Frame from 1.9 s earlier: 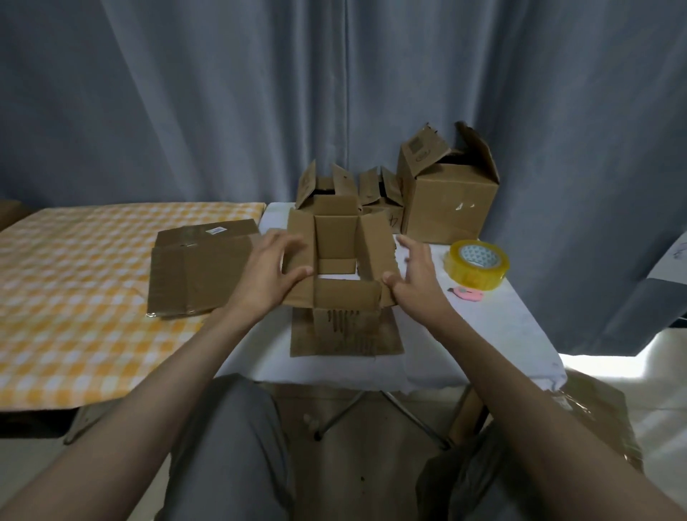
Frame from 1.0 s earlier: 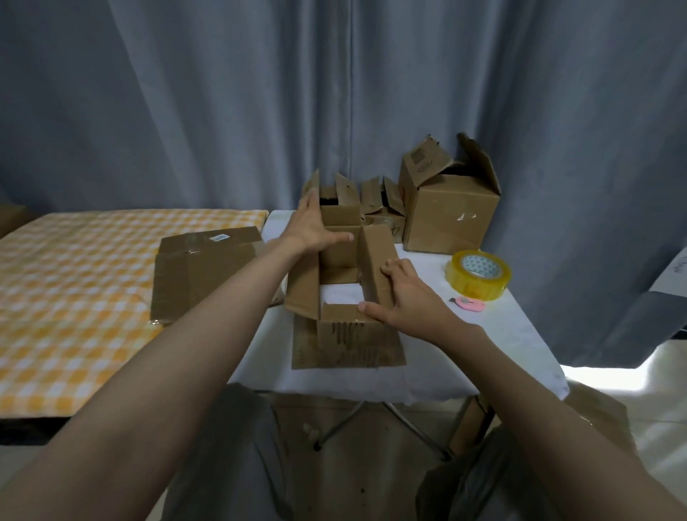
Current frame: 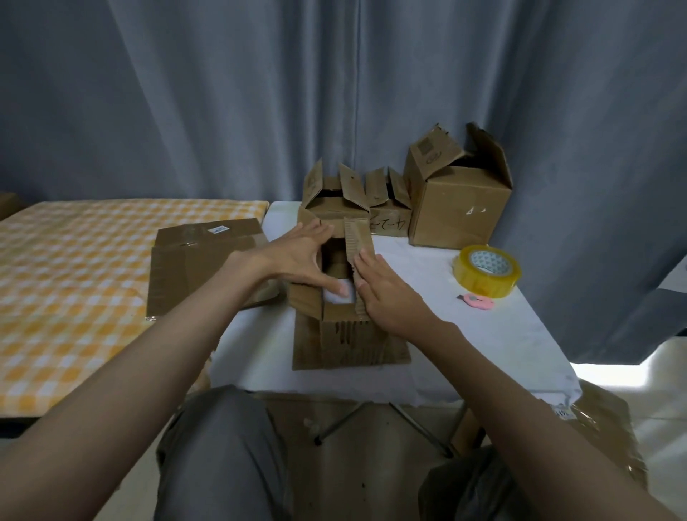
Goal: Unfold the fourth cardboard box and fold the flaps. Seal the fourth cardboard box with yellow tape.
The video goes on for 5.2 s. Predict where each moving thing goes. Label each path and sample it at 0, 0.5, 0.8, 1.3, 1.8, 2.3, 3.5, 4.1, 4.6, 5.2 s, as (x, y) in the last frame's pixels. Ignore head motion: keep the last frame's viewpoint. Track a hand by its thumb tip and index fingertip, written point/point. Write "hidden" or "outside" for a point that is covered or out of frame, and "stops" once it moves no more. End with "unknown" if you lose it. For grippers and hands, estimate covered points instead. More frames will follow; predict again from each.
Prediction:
cardboard box with white shipping label: (348, 299) (350, 297) (363, 303) (377, 296) (385, 291) (389, 292) (394, 284) stops
yellow tape roll: (486, 271) (486, 271) (486, 271) (489, 265) (487, 248) (424, 223) (430, 175) (415, 239) (428, 223) (413, 224)
left hand: (348, 286)/(334, 225) (347, 272)/(344, 244) (366, 278)/(353, 249) (384, 302)/(370, 248) (405, 285)/(380, 241) (419, 272)/(396, 245) (393, 161)/(388, 152) (370, 196)/(369, 191) (368, 189)/(366, 184) (342, 210)/(344, 209)
right hand: (358, 278)/(358, 254) (361, 276)/(363, 251) (383, 278)/(374, 247) (465, 288)/(475, 262) (492, 268)/(490, 253) (432, 247)/(432, 223) (445, 190)/(440, 166) (412, 187)/(419, 219) (428, 239)/(446, 226) (414, 236)/(441, 220)

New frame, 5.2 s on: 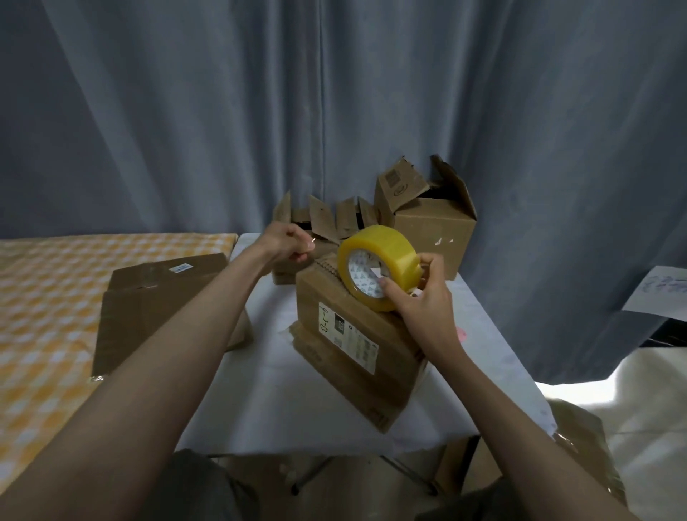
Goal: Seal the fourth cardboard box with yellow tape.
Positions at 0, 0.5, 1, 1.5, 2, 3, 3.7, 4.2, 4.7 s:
cardboard box with white shipping label: (359, 333) (352, 332) (352, 333) (352, 342) (354, 342) (360, 354) (357, 355) (361, 355) (353, 352)
yellow tape roll: (379, 269) (370, 265) (370, 264) (359, 264) (395, 278) (410, 286) (455, 302) (514, 354) (488, 367)
left hand: (310, 248)/(312, 247) (308, 256)/(314, 260) (316, 252)/(320, 258) (298, 277)/(307, 267) (314, 294)/(316, 266) (357, 322)/(355, 276) (386, 347)/(369, 288) (383, 344)/(368, 288) (373, 340)/(355, 286)
right hand: (382, 277)/(408, 260) (369, 273)/(394, 247) (366, 284)/(393, 248) (363, 290)/(376, 263) (400, 276)/(410, 257) (420, 291)/(431, 271) (469, 305)/(479, 290) (525, 351)/(532, 337) (500, 364)/(500, 346)

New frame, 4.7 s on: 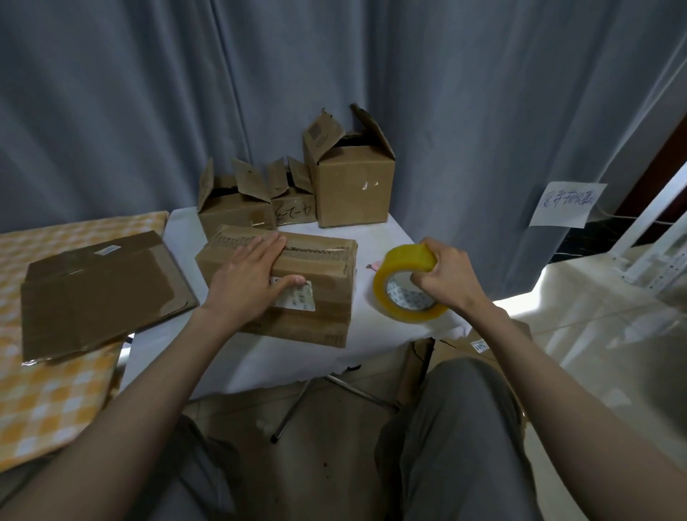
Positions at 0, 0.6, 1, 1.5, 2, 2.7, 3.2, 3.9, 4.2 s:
cardboard box with white shipping label: (279, 281) (263, 272) (266, 270) (269, 266) (269, 265) (269, 261) stops
yellow tape roll: (411, 283) (380, 273) (382, 275) (382, 275) (381, 276) (385, 273) stops
small pink cutter: (375, 265) (382, 253) (387, 245) (392, 237) (394, 237) (358, 237) (355, 233) (358, 247) hidden
left hand: (303, 274)/(282, 231) (309, 248)/(283, 220) (324, 246)/(306, 217) (327, 239)/(311, 223) (370, 245)/(303, 231) (381, 245)/(306, 229) stops
right hand: (413, 272)/(414, 260) (377, 263)/(386, 245) (405, 238)/(397, 247) (394, 242)/(398, 240) (391, 234)/(393, 237) (361, 238)/(349, 233) (358, 232)/(347, 231) (354, 240)/(353, 250) (358, 246)/(350, 251)

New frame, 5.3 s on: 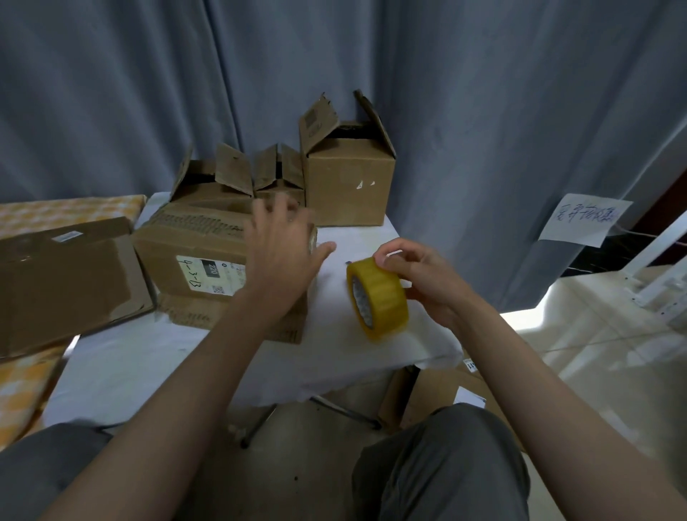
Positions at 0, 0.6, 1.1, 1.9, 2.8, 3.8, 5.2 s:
cardboard box with white shipping label: (225, 269) (223, 271) (223, 271) (224, 275) (222, 284) (226, 288) (230, 285)
yellow tape roll: (377, 297) (365, 305) (371, 310) (366, 296) (368, 295) (352, 301) (376, 301)
left hand: (337, 240)/(309, 216) (357, 255)/(359, 257) (354, 251)/(354, 257) (296, 269)/(292, 231) (183, 232)/(178, 229) (244, 267)/(232, 224) (354, 238)/(359, 243)
right hand: (375, 260)/(374, 258) (368, 266)/(381, 238) (367, 271)/(371, 265) (342, 314)/(336, 297) (295, 254)/(295, 241) (341, 323)/(351, 287) (382, 290)/(379, 291)

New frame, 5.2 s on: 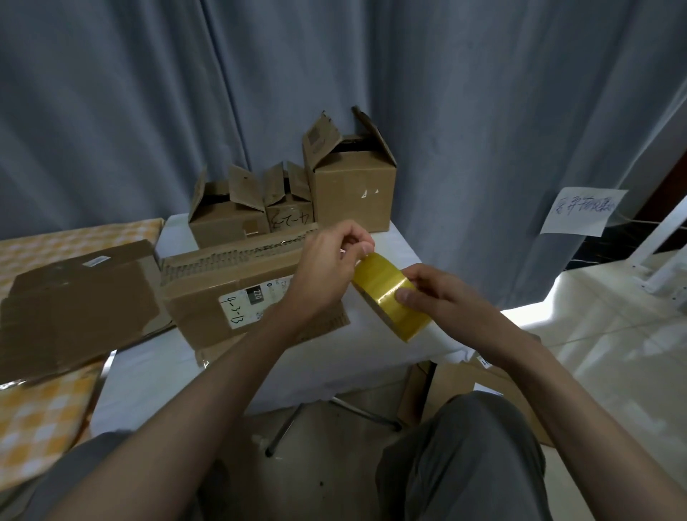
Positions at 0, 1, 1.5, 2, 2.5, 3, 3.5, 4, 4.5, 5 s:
yellow tape roll: (391, 295) (374, 307) (363, 300) (357, 306) (347, 315) stops
small pink cutter: hidden hidden hidden (371, 269) (371, 269) (366, 271) (351, 257) (342, 265) (377, 284) hidden
left hand: (365, 242)/(370, 246) (322, 210)/(324, 205) (313, 215)/(319, 213) (327, 220)/(319, 234) (346, 268)/(319, 232) (351, 277)/(320, 233) (352, 281)/(323, 232) stops
right hand: (395, 287)/(392, 288) (362, 259)/(362, 273) (351, 256)/(358, 270) (348, 271)/(357, 280) (350, 287)/(350, 294) (366, 266)/(378, 265) (354, 258)/(351, 251) (347, 264)/(340, 259) (376, 280)/(376, 271) (347, 271)/(341, 275)

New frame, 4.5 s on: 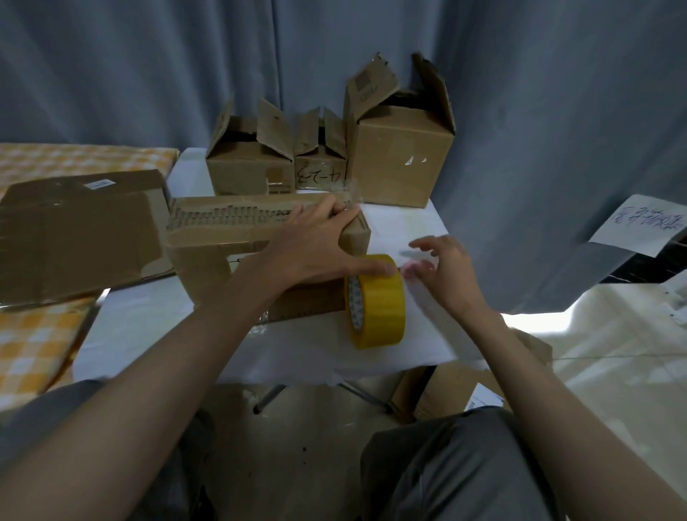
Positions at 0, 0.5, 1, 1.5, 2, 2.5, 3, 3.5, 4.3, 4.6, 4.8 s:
yellow tape roll: (375, 301) (375, 302) (384, 309) (397, 308) (404, 308) (425, 269) (394, 212) stops
small pink cutter: (411, 269) hidden hidden hidden (426, 266) stops
left hand: (390, 265)/(362, 198) (391, 265)/(360, 200) (370, 237)/(356, 208) (406, 252)/(389, 244) (402, 251)/(401, 258) (419, 214)/(409, 216) (362, 234)/(358, 206) (357, 204)/(357, 194) (362, 184)/(356, 186) (358, 193)/(353, 186) (361, 186)/(359, 193)
right hand: (409, 263)/(411, 253) (382, 248)/(374, 252) (402, 260)/(398, 264) (413, 252)/(406, 259) (405, 276)/(418, 245) (430, 237)/(440, 231) (391, 233)/(387, 206) (395, 203)/(399, 208) (369, 214)/(382, 221) (369, 222)/(364, 219) (363, 218)/(361, 222)

